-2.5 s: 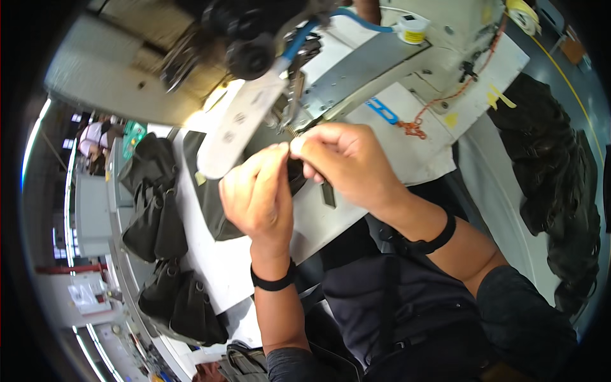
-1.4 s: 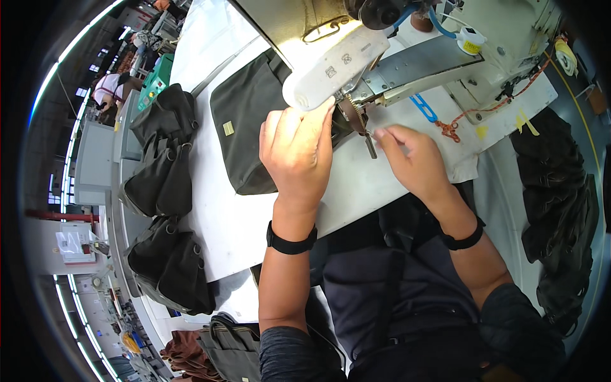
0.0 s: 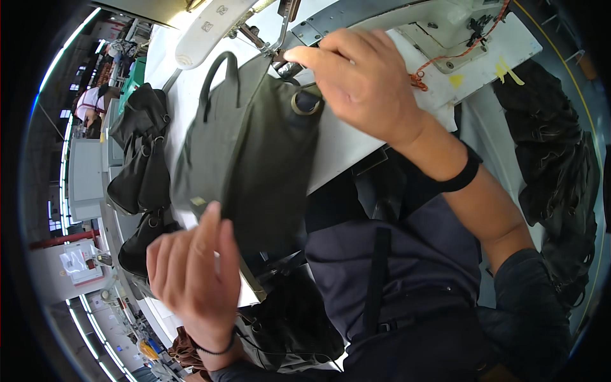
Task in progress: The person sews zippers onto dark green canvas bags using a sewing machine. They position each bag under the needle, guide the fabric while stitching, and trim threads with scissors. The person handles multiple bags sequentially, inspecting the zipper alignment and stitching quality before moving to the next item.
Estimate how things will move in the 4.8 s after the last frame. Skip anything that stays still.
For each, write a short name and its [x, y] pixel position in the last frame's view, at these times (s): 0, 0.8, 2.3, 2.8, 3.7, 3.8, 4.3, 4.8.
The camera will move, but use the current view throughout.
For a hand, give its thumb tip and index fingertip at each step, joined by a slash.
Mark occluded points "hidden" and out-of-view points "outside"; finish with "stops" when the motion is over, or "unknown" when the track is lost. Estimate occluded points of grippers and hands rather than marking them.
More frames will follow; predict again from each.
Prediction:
dark green canvas bag: [246, 153] [304, 168] [303, 171] [303, 159] [305, 150] [306, 145] [308, 147] [297, 146]
left hand: [221, 224]/[209, 206] [263, 78]/[261, 66] [278, 96]/[268, 97] [285, 90]/[276, 87] [287, 70]/[286, 41] [281, 72]/[281, 44] [279, 76]/[281, 43] [239, 69]/[243, 40]
right hand: [320, 68]/[298, 59] [311, 24]/[299, 29] [319, 92]/[307, 93] [310, 72]/[318, 83] [316, 56]/[307, 41] [318, 54]/[316, 40] [314, 46]/[311, 40] [311, 61]/[324, 47]

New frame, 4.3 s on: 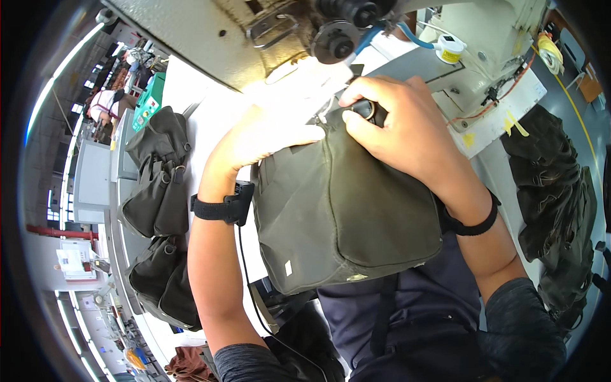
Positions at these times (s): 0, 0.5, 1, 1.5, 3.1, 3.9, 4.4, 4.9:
dark green canvas bag: [342, 205] [333, 206] [301, 182] [272, 178] [267, 168] [262, 191] [258, 180] [255, 176]
left hand: [318, 135]/[318, 99] [280, 123]/[282, 90] [311, 246]/[294, 172] [331, 193]/[317, 132] [327, 175]/[312, 152] [334, 174]/[314, 142] [328, 156]/[307, 143] [315, 149]/[310, 145]
right hand: [356, 114]/[353, 106] [353, 129]/[365, 116] [331, 188]/[340, 183] [350, 184]/[358, 191] [346, 182]/[353, 175] [344, 164]/[325, 147] [346, 156]/[325, 142] [339, 153]/[328, 151]

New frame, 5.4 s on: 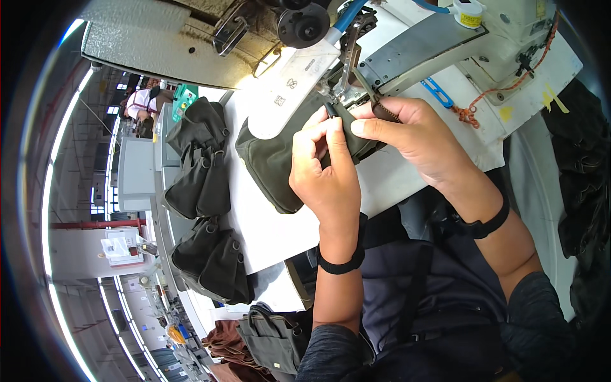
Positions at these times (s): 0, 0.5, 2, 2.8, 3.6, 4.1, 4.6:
dark green canvas bag: [282, 153] [281, 146] [291, 135] [283, 132] [281, 123] [285, 123] [278, 119]
left hand: [334, 123]/[333, 123] [331, 118]/[327, 114] [341, 155]/[341, 127] [333, 154]/[336, 114] [335, 149]/[335, 112] [335, 144]/[338, 114] [328, 142]/[336, 115]
right hand: [358, 126]/[349, 122] [355, 119]/[347, 116] [363, 128]/[359, 141] [359, 99]/[377, 126] [367, 73]/[396, 105] [366, 83]/[355, 82] [365, 63]/[353, 70]

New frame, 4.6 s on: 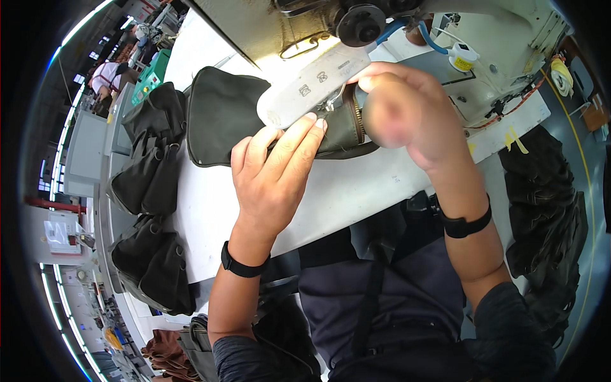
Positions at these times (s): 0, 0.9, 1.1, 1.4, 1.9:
right hand: [366, 81]/[350, 85] [347, 121]/[345, 109] [346, 121]/[344, 110] [345, 122]/[343, 108] [340, 124]/[337, 109]

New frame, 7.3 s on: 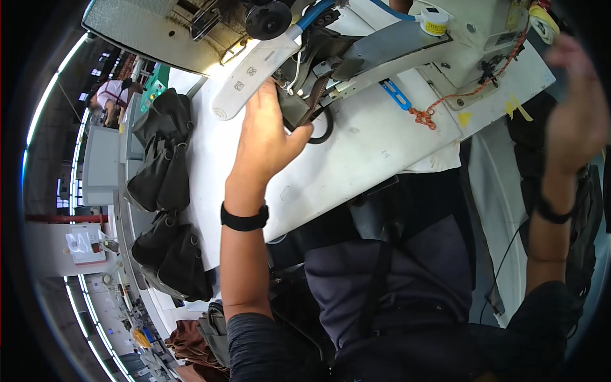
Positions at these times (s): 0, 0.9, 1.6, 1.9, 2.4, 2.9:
dark green canvas bag: [291, 91] [281, 96] [273, 86] [271, 89] [274, 93] [275, 98]
left hand: [302, 120]/[270, 69] [293, 122]/[273, 64] [285, 116]/[291, 103] [287, 117]/[290, 105] [289, 117]/[292, 105] [293, 125]/[296, 113]
right hand: [577, 62]/[546, 34] [322, 97]/[336, 88] [306, 68]/[317, 71] [309, 61]/[317, 66] [309, 82]/[325, 84] [318, 131]/[323, 146]

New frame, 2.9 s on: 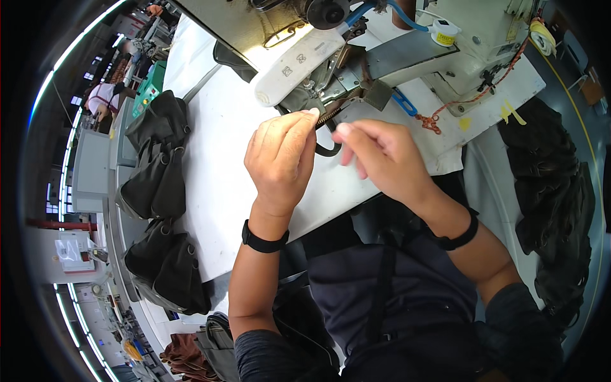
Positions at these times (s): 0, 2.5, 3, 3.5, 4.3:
dark green canvas bag: [291, 98] [271, 77] [267, 68] [272, 65] [272, 64]
left hand: [308, 127]/[313, 113] [309, 111]/[311, 100] [307, 139]/[298, 88] [293, 94]/[302, 77] [290, 87]/[304, 67]

